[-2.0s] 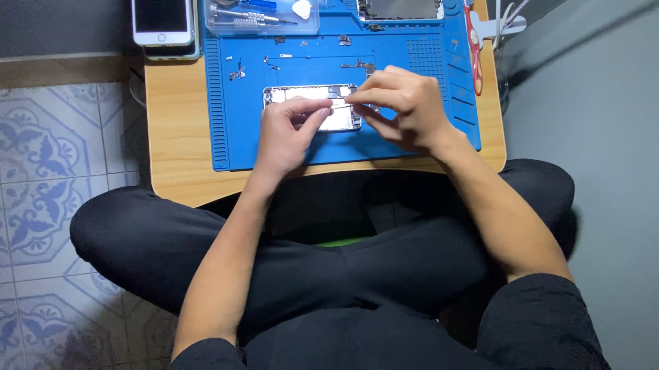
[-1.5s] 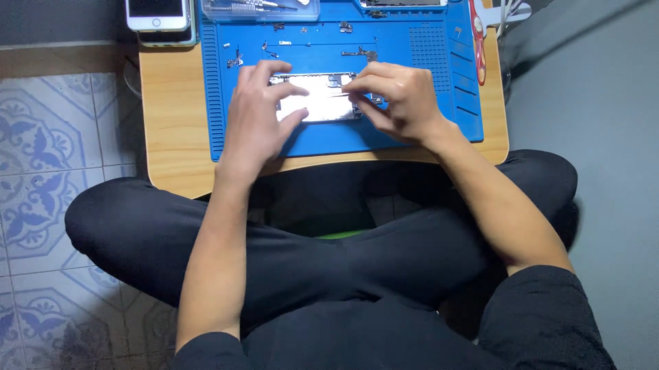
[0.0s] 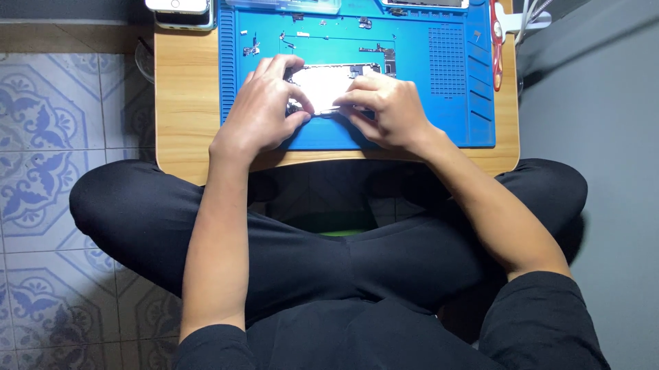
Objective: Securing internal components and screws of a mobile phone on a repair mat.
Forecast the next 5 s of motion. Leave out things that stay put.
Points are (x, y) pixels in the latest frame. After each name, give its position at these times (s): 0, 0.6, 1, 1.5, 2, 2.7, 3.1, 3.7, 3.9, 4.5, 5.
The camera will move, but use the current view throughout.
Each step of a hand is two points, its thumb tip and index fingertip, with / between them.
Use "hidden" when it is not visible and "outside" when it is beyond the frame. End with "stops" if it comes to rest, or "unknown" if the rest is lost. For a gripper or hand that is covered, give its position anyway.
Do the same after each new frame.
curved metal tweezers: (346, 108) (337, 109) (339, 107) (338, 106) (337, 106) (335, 106) (338, 104) (348, 103) (350, 101) (370, 83) (373, 84)
left hand: (304, 117)/(308, 112) (308, 112)/(313, 102) (308, 111)/(312, 103) (308, 109)/(312, 101) (306, 108)/(311, 98) (306, 107)/(312, 99) (303, 114)/(307, 109) (236, 37)/(236, 33) (235, 33)/(233, 24) (269, 43)/(267, 40) (342, 89)/(342, 87)
right hand: (348, 108)/(339, 103) (347, 110)/(337, 103) (351, 110)/(341, 103) (349, 107)/(338, 101) (347, 108)/(335, 101) (347, 111)/(335, 102) (349, 104)/(340, 100) (353, 103)/(345, 98) (354, 103)/(345, 97) (361, 83)/(358, 75) (353, 90)/(350, 93)

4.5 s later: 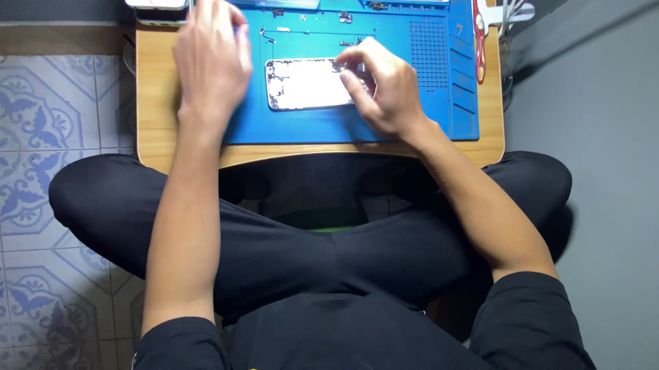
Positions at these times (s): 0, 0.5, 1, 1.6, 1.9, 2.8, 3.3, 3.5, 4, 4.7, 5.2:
curved metal tweezers: (352, 70) (357, 72) (362, 72) (364, 62) (363, 63) (354, 71) (354, 78) (353, 79) (357, 73) (365, 67) (365, 68)
left hand: (251, 32)/(248, 29) (324, 76)/(324, 74) (333, 77)/(330, 78) (331, 72)/(330, 74) (333, 73)/(329, 74) (333, 78)/(335, 75) (330, 81)/(337, 80) (330, 81)/(337, 81) (332, 72)/(329, 69) (321, 68)/(321, 69) (325, 70)/(322, 73)
right hand: (343, 70)/(339, 62) (336, 78)/(334, 82) (336, 81)/(334, 82) (341, 75)/(340, 76) (340, 76)/(340, 78) (339, 76)/(337, 74) (336, 79)/(336, 69) (341, 75)/(341, 71) (341, 72)/(341, 63) (354, 65)/(354, 59) (354, 66)/(353, 61)

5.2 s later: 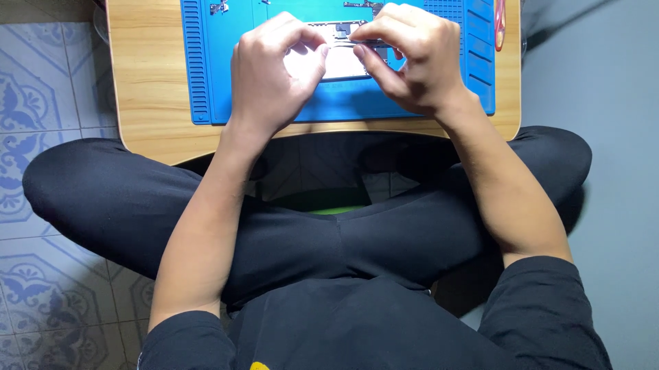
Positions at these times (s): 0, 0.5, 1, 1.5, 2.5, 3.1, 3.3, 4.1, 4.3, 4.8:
curved metal tweezers: (369, 43) (368, 43) (357, 54) (319, 69) (304, 75) (303, 74) (305, 74) (324, 61) (359, 41) outside
open silver phone housing: (324, 54) (324, 54) (324, 54) (281, 49) (292, 52) (298, 52) (301, 52) (305, 54) (314, 56) (317, 52)
left hand: (324, 46)/(321, 49) (322, 46)/(319, 49) (277, 73)/(272, 36) (269, 78)/(268, 31) (264, 74)/(277, 14) (255, 68)/(275, 14) (252, 69)/(274, 15) (266, 83)/(269, 11) (271, 85)/(273, 21) (223, 16)/(216, 6)
right hand: (356, 41)/(354, 36) (355, 41)/(355, 38) (340, 48)/(336, 50) (315, 64)/(307, 64) (312, 72)/(299, 68) (310, 72)/(301, 70) (311, 73)/(305, 72) (327, 57)/(323, 55) (351, 36)/(347, 32) outside

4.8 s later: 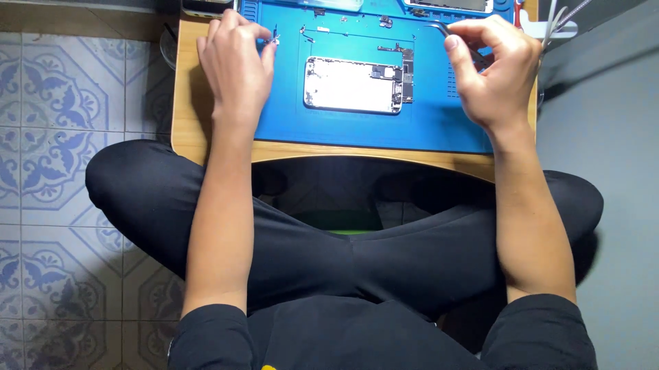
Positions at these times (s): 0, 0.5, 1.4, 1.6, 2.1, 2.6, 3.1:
curved metal tweezers: (463, 44) (462, 50) (424, 61) (404, 72) (354, 97) (352, 101) (345, 104)
small black flex cable: (274, 40) (273, 40) hidden hidden (310, 96) stops
left hand: (271, 45)/(266, 37) (263, 39)/(262, 41) (309, 87)/(304, 88) (307, 88)/(305, 87) (305, 99)/(310, 86) (305, 100)/(309, 92) (306, 101)/(312, 91)
right hand: (450, 41)/(448, 32) (447, 42)/(445, 36) (415, 58)/(411, 55) (390, 77)/(387, 73) (353, 95)/(349, 94) (353, 98)/(347, 96) (346, 97)/(342, 99)

